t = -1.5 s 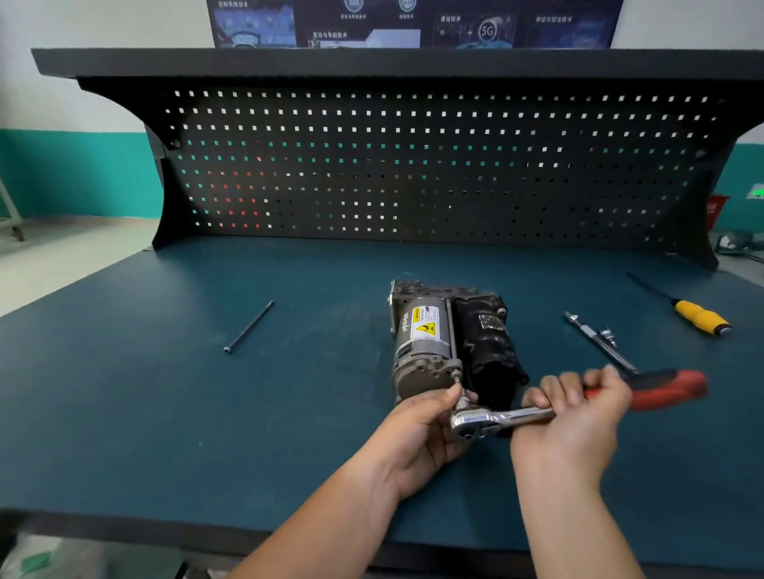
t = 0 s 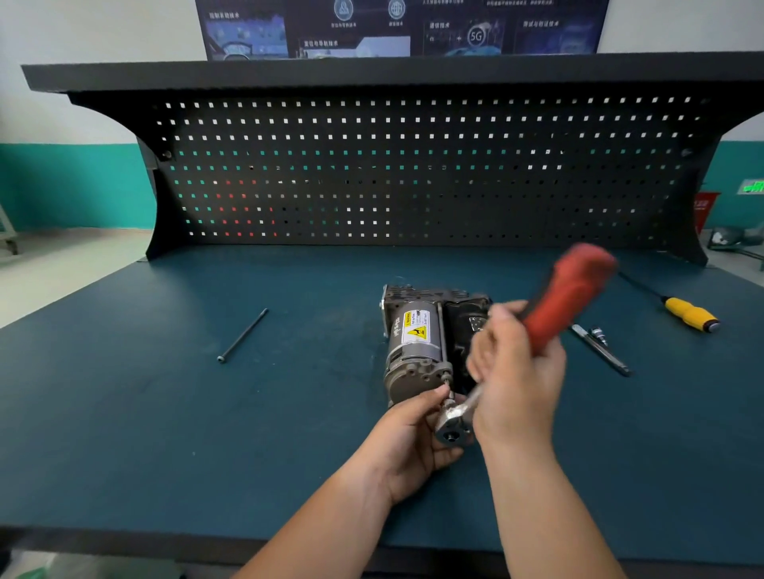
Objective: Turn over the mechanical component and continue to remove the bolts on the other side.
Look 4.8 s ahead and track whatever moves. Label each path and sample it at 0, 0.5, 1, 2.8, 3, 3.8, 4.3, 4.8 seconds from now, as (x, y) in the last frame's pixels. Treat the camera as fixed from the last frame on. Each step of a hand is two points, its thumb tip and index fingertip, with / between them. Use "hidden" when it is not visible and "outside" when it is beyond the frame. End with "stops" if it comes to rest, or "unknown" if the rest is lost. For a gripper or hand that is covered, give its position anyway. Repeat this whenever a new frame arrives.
ratchet wrench with red handle: (516, 356) (388, 354) (560, 402) (356, 372) (437, 335) (449, 340) (528, 352) (504, 341)
left hand: (453, 392)/(468, 406) (438, 417)/(448, 408) (455, 390)/(473, 408) unknown
right hand: (488, 311)/(485, 316) (331, 340)/(362, 358) (581, 364)/(578, 385) (300, 368)/(326, 376) (390, 302)/(399, 314) (404, 311)/(409, 317) (521, 305)/(515, 334) (473, 304)/(473, 325)

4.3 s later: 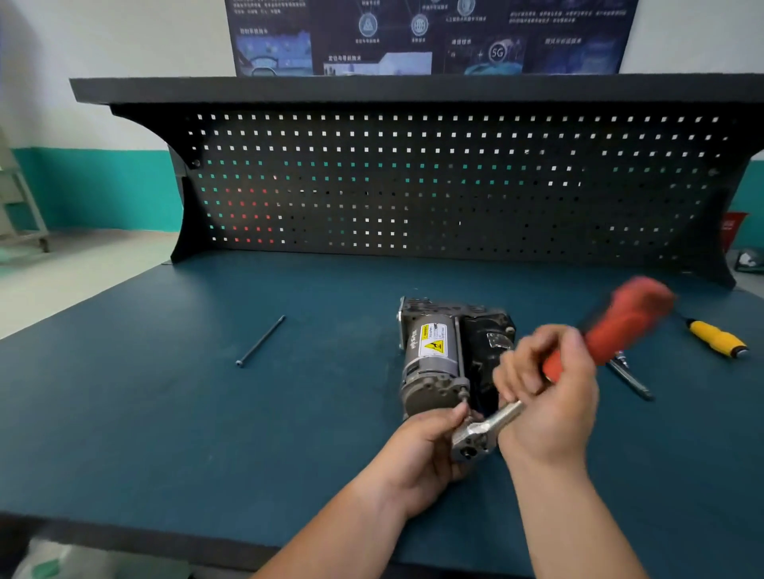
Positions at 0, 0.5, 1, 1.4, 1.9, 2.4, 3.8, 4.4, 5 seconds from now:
ratchet wrench with red handle: (550, 374) (526, 361) (425, 359) (585, 437) (469, 358) (422, 360) (462, 361) (553, 375) (434, 363)
left hand: (473, 414)/(485, 426) (478, 415)/(490, 417) (473, 421)/(485, 421) (470, 410)/(483, 432) (466, 409)/(486, 415) (450, 428)/(463, 422) (453, 437)/(451, 445) (478, 418)/(458, 430) (466, 431)/(453, 441)
right hand: (544, 326)/(537, 355) (496, 322)/(495, 344) (373, 342)/(402, 363) (598, 397)/(597, 419) (425, 329)/(430, 344) (370, 338)/(388, 350) (409, 336)/(440, 380) (512, 335)/(525, 361) (352, 288)/(373, 303)

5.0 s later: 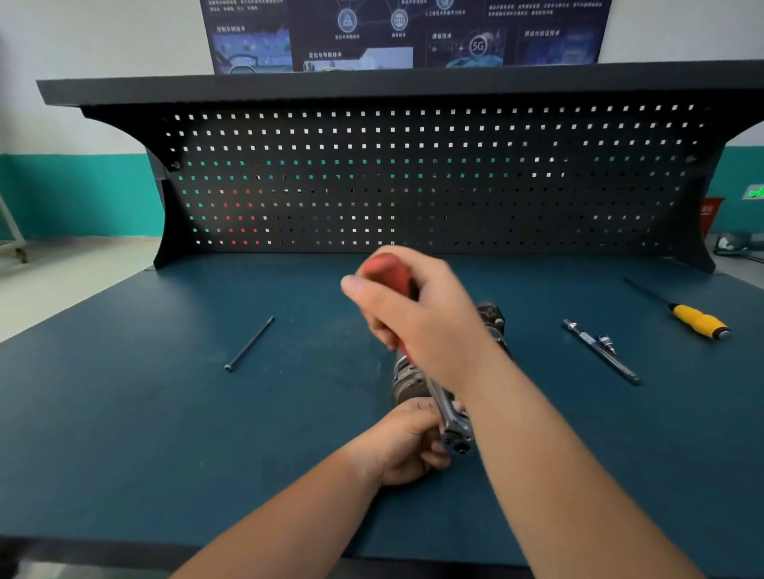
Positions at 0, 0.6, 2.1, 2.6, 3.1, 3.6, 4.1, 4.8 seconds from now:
ratchet wrench with red handle: (423, 358) (557, 384) (578, 397) (455, 348) (411, 352) (578, 420) (431, 352) (572, 407)
left hand: (460, 424)/(447, 435) (479, 410)/(468, 432) (480, 406)/(476, 429) (466, 419)/(454, 435) (443, 421)/(448, 424) (474, 394)/(466, 426) (465, 428)/(454, 434) (465, 398)/(474, 424)
right hand: (337, 285)/(360, 300) (604, 295)/(616, 320) (674, 331)/(653, 347) (405, 253)/(421, 261) (342, 269)/(350, 266) (669, 368)/(665, 380) (371, 275)/(383, 274) (678, 343)/(661, 350)

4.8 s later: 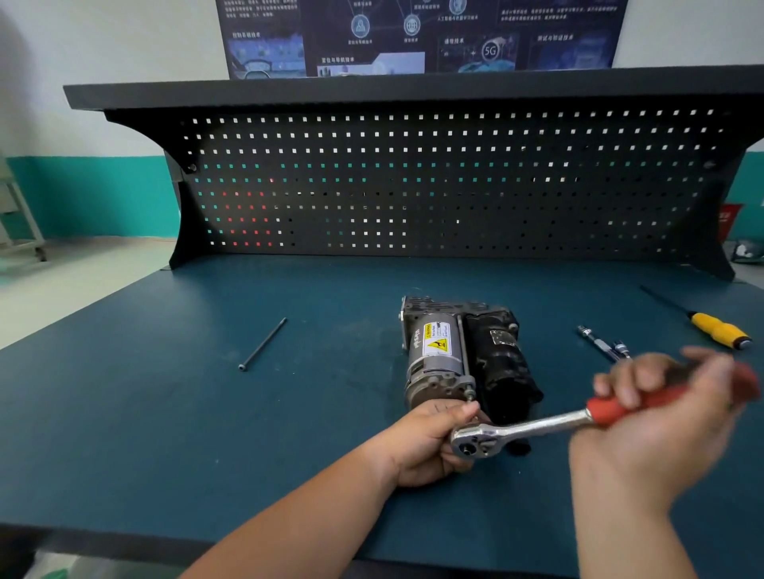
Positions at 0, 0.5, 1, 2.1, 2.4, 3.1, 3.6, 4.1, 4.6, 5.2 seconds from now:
ratchet wrench with red handle: (591, 414) (473, 351) (462, 355) (383, 387) (474, 354) (507, 351) (434, 359) (601, 416) (391, 376) (598, 406)
left hand: (479, 403)/(489, 429) (482, 421)/(459, 435) (469, 421)/(467, 428) unknown
right hand: (703, 352)/(686, 359) (425, 260)/(437, 265) (412, 257)/(422, 263) (287, 347)/(306, 347) (434, 256)/(443, 260) (510, 245)/(505, 253) (364, 283)/(376, 281) (715, 365)/(683, 371) (301, 332)/(314, 324) (687, 353)/(663, 359)

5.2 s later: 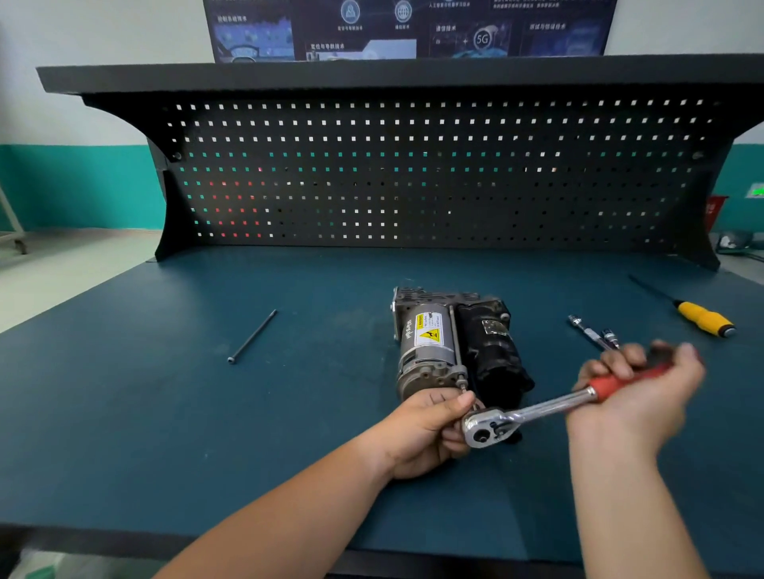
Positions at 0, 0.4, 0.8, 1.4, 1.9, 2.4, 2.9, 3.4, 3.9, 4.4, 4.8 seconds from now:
ratchet wrench with red handle: (589, 394) (495, 340) (441, 346) (565, 371) (477, 338) (588, 400) (423, 347) (583, 376) (489, 343) (556, 364) (576, 382)
left hand: (489, 392)/(479, 417) (473, 403)/(455, 414) (465, 416)/(456, 423) (482, 406)/(460, 420) (469, 404)/(459, 426) (480, 395)/(461, 426) (456, 425)/(445, 427) (477, 394)/(468, 421) (476, 399)/(455, 420) (474, 399)/(464, 419) (479, 402)/(466, 422)
right hand: (676, 340)/(652, 346) (493, 231)/(502, 240) (382, 255)/(392, 249) (641, 283)/(627, 294) (468, 227)/(472, 229) (693, 349)/(662, 353) (350, 263)/(369, 267) (681, 308)/(652, 316) (493, 238)/(491, 237) (642, 266)/(616, 279) (683, 310)/(654, 310)

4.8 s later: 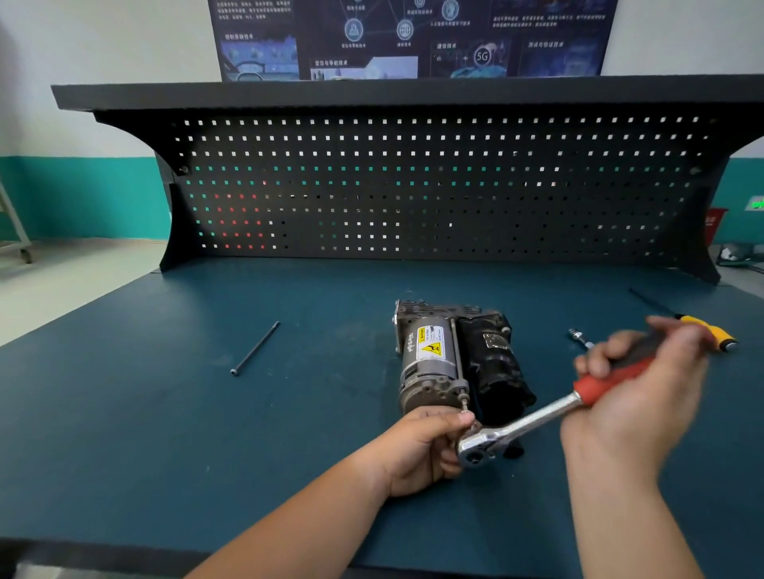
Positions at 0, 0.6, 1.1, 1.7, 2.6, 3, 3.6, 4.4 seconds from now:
ratchet wrench with red handle: (577, 398) (385, 380) (588, 410) (400, 374) (518, 379) (389, 387) (440, 378) (518, 365)
left hand: (481, 416)/(468, 437) (463, 429)/(455, 435) (474, 409)/(466, 438) (466, 435)/(462, 451) (477, 414)/(461, 434) (462, 439)/(452, 447) unknown
right hand: (681, 327)/(652, 327) (292, 333)/(302, 317) (682, 352)/(668, 356) (318, 314)/(327, 299) (570, 285)/(563, 281) (303, 336)/(307, 315) unknown

